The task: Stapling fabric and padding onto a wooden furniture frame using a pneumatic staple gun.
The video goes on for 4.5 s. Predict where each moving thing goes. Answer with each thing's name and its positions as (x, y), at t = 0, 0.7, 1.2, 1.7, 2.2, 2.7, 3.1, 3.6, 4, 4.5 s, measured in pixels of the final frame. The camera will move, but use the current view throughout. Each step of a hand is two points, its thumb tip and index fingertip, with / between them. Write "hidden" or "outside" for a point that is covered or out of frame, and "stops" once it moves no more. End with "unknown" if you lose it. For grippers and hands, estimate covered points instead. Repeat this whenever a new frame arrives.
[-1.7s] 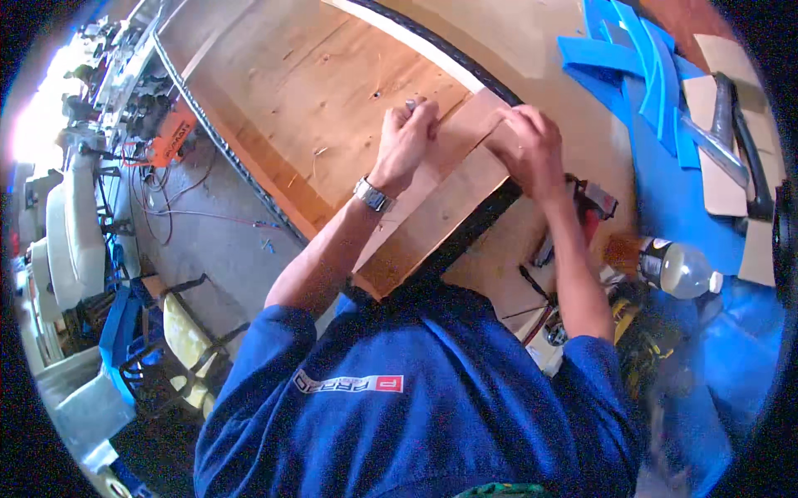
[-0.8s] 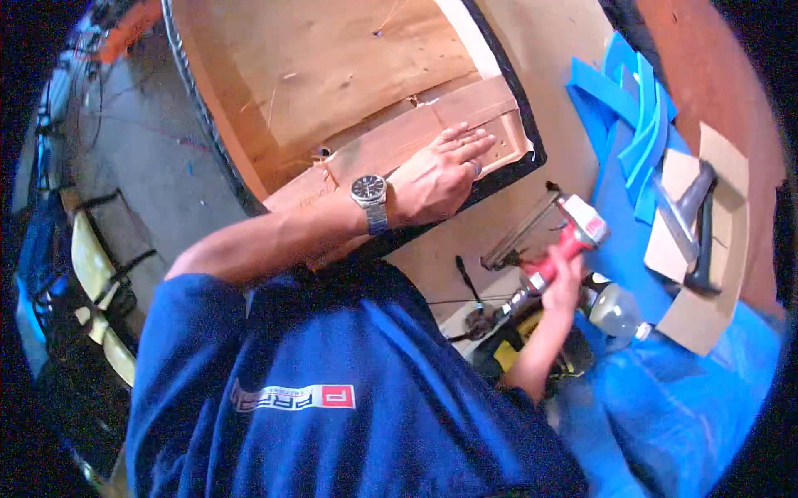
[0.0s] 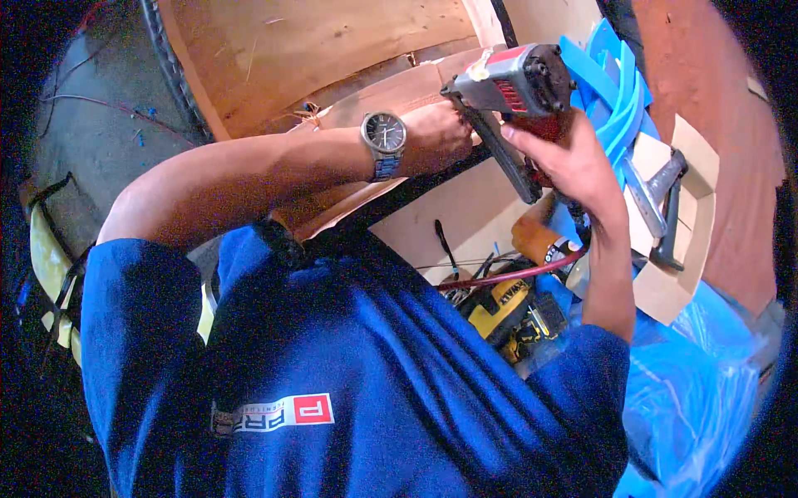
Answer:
red and grey pneumatic staple gun: (514, 97) (521, 98) (578, 189) (492, 183) (430, 155) (415, 166) (384, 61) outside outside outside
red air hose: (517, 274) (502, 282) (463, 318) (326, 311) (249, 299) (272, 293) (222, 302) (268, 211) (234, 222) (217, 216)
tan tufting twine: (266, 35) (266, 35) (266, 35) (299, 4) (299, 12) outside outside outside outside (306, 14)
left hand: (455, 143)/(457, 136) (430, 51)/(429, 45) outside (296, 29)/(301, 31) outside outside outside outside outside (251, 24)/(258, 22)
right hand: (513, 136)/(509, 118) (512, 134)/(508, 116) (552, 200)/(548, 197) (456, 197)/(451, 207) (389, 178)/(401, 190) (384, 182)/(394, 193) (335, 73)/(350, 103) (296, 4)/(310, 35) (296, 8)/(298, 40) outside/(320, 11)

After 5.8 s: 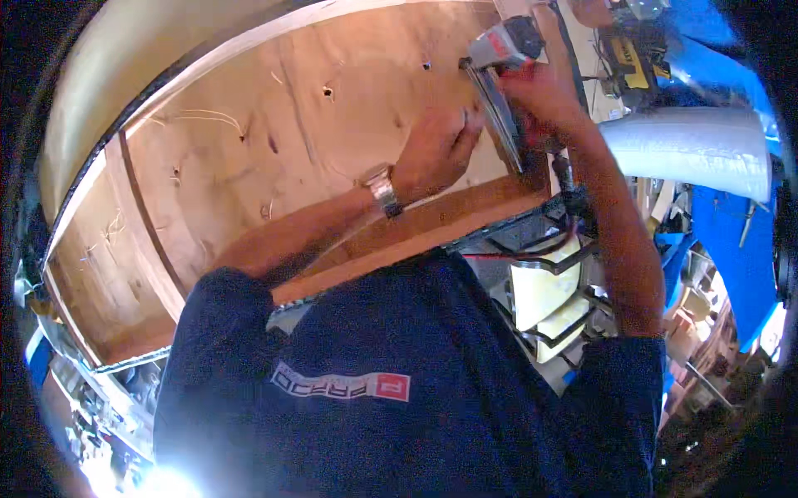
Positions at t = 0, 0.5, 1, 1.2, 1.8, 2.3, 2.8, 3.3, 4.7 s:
red and grey pneumatic staple gun: (503, 60) (483, 94) (484, 82) (501, 80) (541, 72) (405, 84) (373, 136) (418, 141) (370, 144)
red air hose: (517, 256) (518, 272) (508, 270) (515, 269) (523, 268) (550, 230) hidden hidden hidden
tan tufting twine: (451, 97) (437, 100) (434, 99) (434, 88) (420, 78) (423, 67) (426, 55) stops
tan tufting twine: (347, 232) (347, 232) (347, 232) (347, 232) (353, 223) (359, 215) (372, 186) (308, 185) (293, 184)
left hand: (472, 124)/(469, 128) (462, 164)/(473, 155) (454, 159)/(456, 154) (435, 70)/(438, 58) (402, 78)/(395, 55) (357, 220)/(340, 217) (366, 181)/(379, 199) (273, 154)/(285, 173) (275, 128)/(289, 138)
right hand: (499, 85)/(498, 85) (485, 128)/(481, 120) (484, 115)/(485, 109) (496, 113)/(497, 113) (537, 98)/(538, 108) (428, 110)/(434, 103) (415, 160)/(410, 129) (444, 175)/(440, 144) (383, 178)/(406, 169)

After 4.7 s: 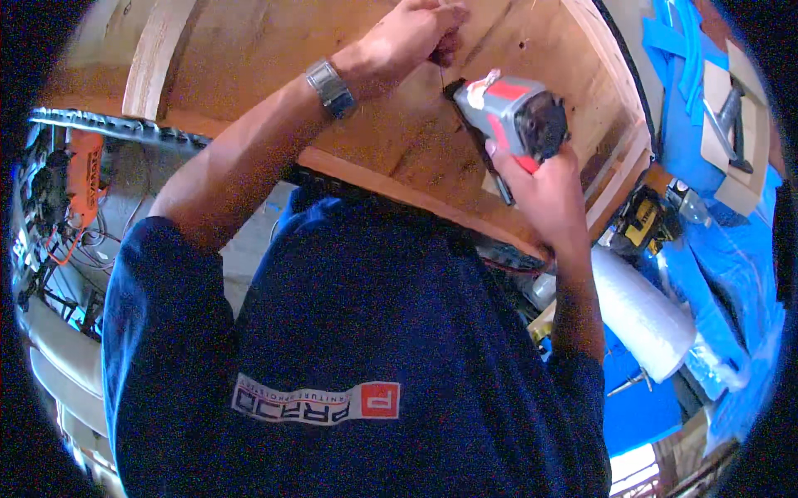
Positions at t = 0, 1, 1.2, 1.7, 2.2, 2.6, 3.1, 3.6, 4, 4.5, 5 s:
red and grey pneumatic staple gun: (514, 121) (622, 286) (607, 288) (602, 243) (591, 147) (586, 119) (573, 117) (565, 115) (564, 117) (572, 101) (600, 141)
red air hose: hidden (488, 302) (501, 306) (546, 294) (530, 288) (517, 282) (530, 281) (531, 280) (524, 277) (523, 284) hidden
tan tufting twine: (441, 77) (481, 149) stops
tan tufting twine: hidden hidden hidden hidden (515, 63) (561, 69) (521, 69) (511, 67) (511, 65) (527, 58) (566, 47)
tan tufting twine: (438, 89) (438, 89) (438, 89) (438, 89) (438, 89) (438, 89) (438, 89) hidden hidden hidden (412, 81)
left hand: (475, 20)/(469, 39) (537, 96)/(548, 76) (536, 151)/(560, 134) (513, 145)/(545, 130) (482, 58)/(477, 53) (562, 54)/(547, 68) (477, 158)/(499, 144) (469, 153)/(490, 146) (508, 37)/(527, 29) (514, 26)/(542, 22) (393, 76)/(397, 37)
right hand: (501, 157)/(511, 165) (595, 313)/(599, 306) (588, 263)/(589, 257) (587, 280)/(586, 256) (578, 169)/(576, 159) (571, 141)/(571, 143) (559, 141)/(555, 140) (553, 141)/(552, 130) (550, 141)/(548, 130) (554, 131)/(553, 132) (586, 165)/(579, 170)

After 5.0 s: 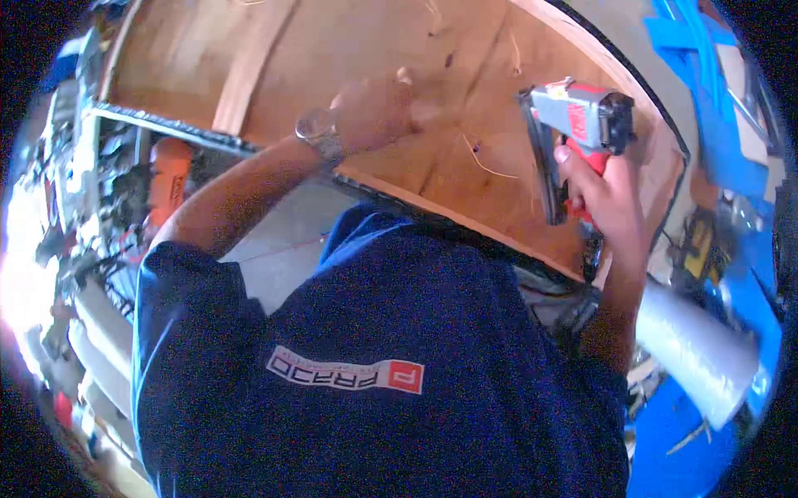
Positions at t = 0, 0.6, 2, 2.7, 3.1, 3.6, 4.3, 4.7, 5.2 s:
red and grey pneumatic staple gun: (577, 127) (512, 77) (415, 97) (427, 95) (432, 90) (512, 123) (516, 121) (526, 110) (488, 107)
red air hose: hidden hidden (481, 254) (502, 254) (506, 258) (500, 287) (510, 285) (512, 280) (504, 264)
tan tufting twine: (418, 115) (420, 100) (369, 79) (351, 126) (370, 122) (378, 128) stops
tan tufting twine: (433, 15) (433, 15) (433, 15) (433, 15) (433, 15) (430, 36) (411, 41) (425, 75) (425, 73)
left hand: (407, 114)/(406, 84) (413, 113)/(418, 111) (388, 45)/(391, 56) (409, 167)/(411, 167) (412, 168)/(419, 161) (435, 42)/(434, 30) (450, 88)/(449, 100) (456, 160)/(461, 151) (443, 168)/(455, 160)
right hand: (568, 152)/(569, 162) (519, 121)/(530, 126) (410, 127)/(433, 133) (428, 126)/(441, 126) (439, 119)/(451, 120) (501, 149)/(517, 155) (504, 153)/(515, 152) (508, 142)/(517, 140) (480, 130)/(495, 128)

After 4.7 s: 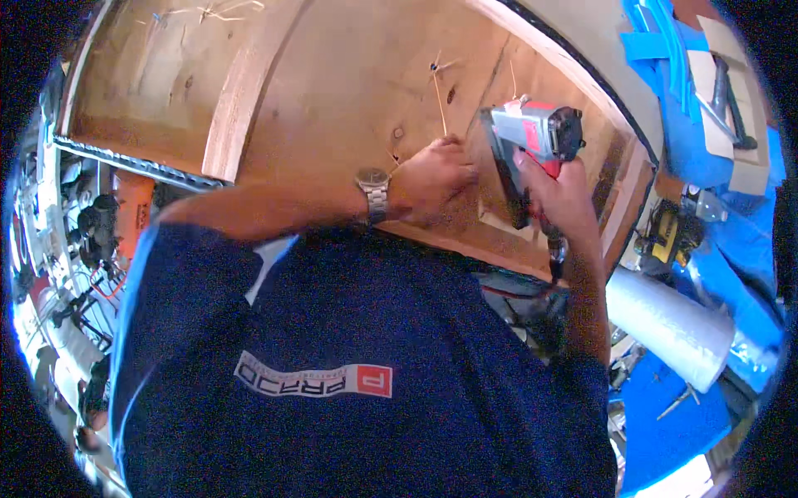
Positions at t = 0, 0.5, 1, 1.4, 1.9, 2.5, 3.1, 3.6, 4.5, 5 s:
red and grey pneumatic staple gun: (534, 139) (501, 137) (495, 126) (490, 113) (500, 110) (440, 68) (438, 78) (403, 112) (408, 112) (421, 107)
red air hose: (524, 294) (522, 285) (512, 281) (500, 276) (520, 287) (546, 265) (553, 254) (552, 237) (539, 248) (537, 270)
tan tufting twine: (440, 102) (440, 101) (433, 83) (425, 83) (438, 60) stops
tan tufting twine: hidden hidden hidden hidden hidden (337, 112) (381, 142) (365, 116) (363, 112) (372, 106)
left hand: (464, 184)/(467, 174) (454, 194)/(463, 184) (437, 64)/(439, 51) (436, 68)/(434, 55) (318, 115)/(309, 100) (340, 94)/(351, 113) (440, 174)/(438, 164) (448, 160)/(446, 144) (346, 87)/(348, 65) (341, 100)/(343, 76)
right hand: (518, 171)/(522, 165) (497, 163)/(504, 156) (487, 153)/(494, 145) (483, 141)/(491, 138) (495, 141)/(497, 145) (445, 100)/(456, 106) (448, 107)/(449, 103) (425, 139)/(420, 128) (427, 144)/(422, 127) (431, 142)/(428, 128)

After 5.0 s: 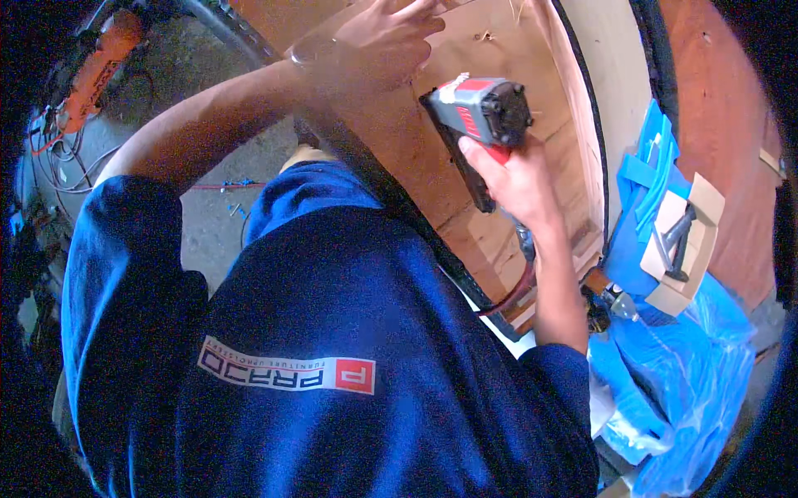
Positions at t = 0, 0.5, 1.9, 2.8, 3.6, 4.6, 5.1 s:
red and grey pneumatic staple gun: (479, 117) (536, 171) (533, 144) (539, 89) (522, 77) (552, 120) (478, 14)
red air hose: (509, 299) (497, 315) (510, 308) (542, 278) (530, 279) (414, 260) (373, 182)
left hand: (396, 62)/(412, 43) (455, 43)/(493, 34) (496, 112)/(479, 113) (474, 118)/(474, 113) outside (367, 1)/outside outside
right hand: (470, 150)/(470, 136) (530, 185)/(526, 188) (518, 163)/(516, 169) (529, 110)/(524, 112) (515, 99)/(514, 103) (538, 128)/(533, 146) (457, 35)/(469, 46)

